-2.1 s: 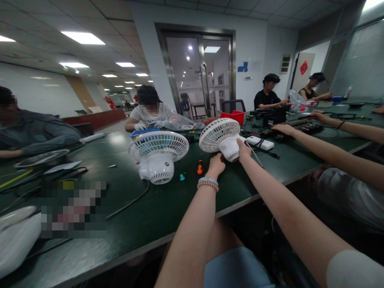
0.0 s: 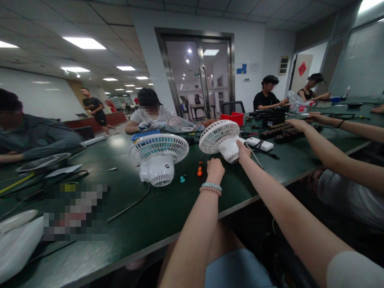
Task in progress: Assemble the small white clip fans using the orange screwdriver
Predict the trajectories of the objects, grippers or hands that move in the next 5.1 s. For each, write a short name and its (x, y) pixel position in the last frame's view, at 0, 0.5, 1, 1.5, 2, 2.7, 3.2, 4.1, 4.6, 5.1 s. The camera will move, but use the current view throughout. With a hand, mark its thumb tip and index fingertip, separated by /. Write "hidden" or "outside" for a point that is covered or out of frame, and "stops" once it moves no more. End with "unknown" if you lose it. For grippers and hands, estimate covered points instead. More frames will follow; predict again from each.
left hand: (221, 166)/(221, 164) (222, 165)/(221, 164) (221, 163)/(221, 164) (220, 164)/(220, 164) (222, 165)/(219, 164) (220, 164)/(220, 164) (223, 165)/(222, 163) (222, 162)/(217, 157) (217, 159)/(216, 160) (216, 159)/(215, 158)
right hand: (237, 141)/(240, 147) (237, 141)/(240, 147) (237, 141)/(239, 146) (237, 141)/(239, 146) (237, 141)/(239, 147) (237, 141)/(239, 146) (237, 141)/(239, 147) (233, 145)/(243, 141) (226, 151)/(237, 140) (225, 152)/(235, 140)

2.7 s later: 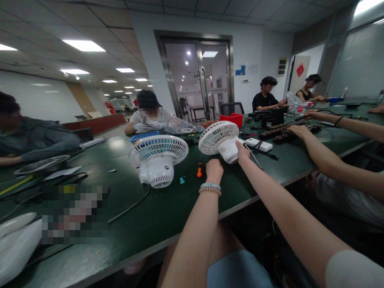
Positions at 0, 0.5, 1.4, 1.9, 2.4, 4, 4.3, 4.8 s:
left hand: (220, 165)/(220, 165) (223, 166)/(221, 164) (222, 163)/(217, 158) (217, 160)/(216, 161) (216, 160)/(214, 159) (216, 158)/(221, 155) (187, 168)/(189, 161) (186, 181)/(189, 173)
right hand: (237, 142)/(238, 147) (237, 142)/(239, 148) (233, 145)/(242, 141) (226, 152)/(237, 141) (224, 153)/(234, 141) (216, 167)/(211, 165) (212, 167)/(205, 161) (185, 166)/(179, 163)

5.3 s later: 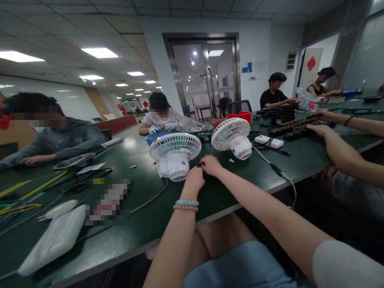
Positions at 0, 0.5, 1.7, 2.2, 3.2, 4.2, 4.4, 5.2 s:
left hand: (199, 175)/(203, 173) (198, 171)/(201, 170) (179, 161)/(167, 152) (181, 161)/(159, 166) (188, 160)/(162, 164) (191, 163)/(185, 154) (194, 165)/(192, 155) (193, 163)/(193, 156)
right hand: (203, 164)/(200, 164) (202, 170)/(200, 170) (196, 159)/(192, 156) (195, 161)/(191, 158) stops

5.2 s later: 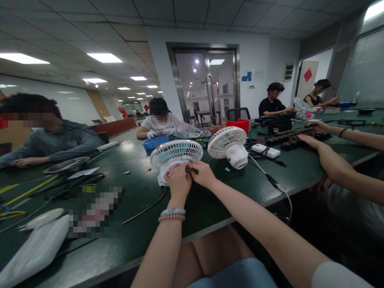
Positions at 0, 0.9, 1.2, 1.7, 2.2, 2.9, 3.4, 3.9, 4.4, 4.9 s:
right hand: (192, 171)/(186, 168) (197, 181)/(192, 179) (198, 182)/(193, 183) (197, 184)/(193, 183) (199, 183)/(197, 184) (196, 168)/(195, 168) (195, 168)/(195, 169) (195, 168)/(194, 170) (196, 171)/(192, 172) (197, 174)/(191, 172)

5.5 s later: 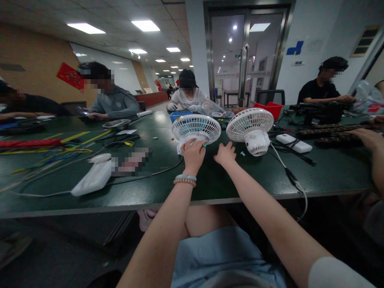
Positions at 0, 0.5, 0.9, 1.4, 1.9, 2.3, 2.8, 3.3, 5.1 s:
orange and black screwdriver: (224, 147) (225, 142) (234, 126) (230, 134) (229, 136) (231, 136) (229, 135) (229, 135) hidden
right hand: (216, 154)/(217, 147) (224, 146)/(222, 142) (235, 119)/(240, 123) (232, 127)/(237, 129) (232, 130)/(235, 130) (232, 130)/(236, 133) (237, 130)/(233, 134) (236, 129)/(232, 132) unknown

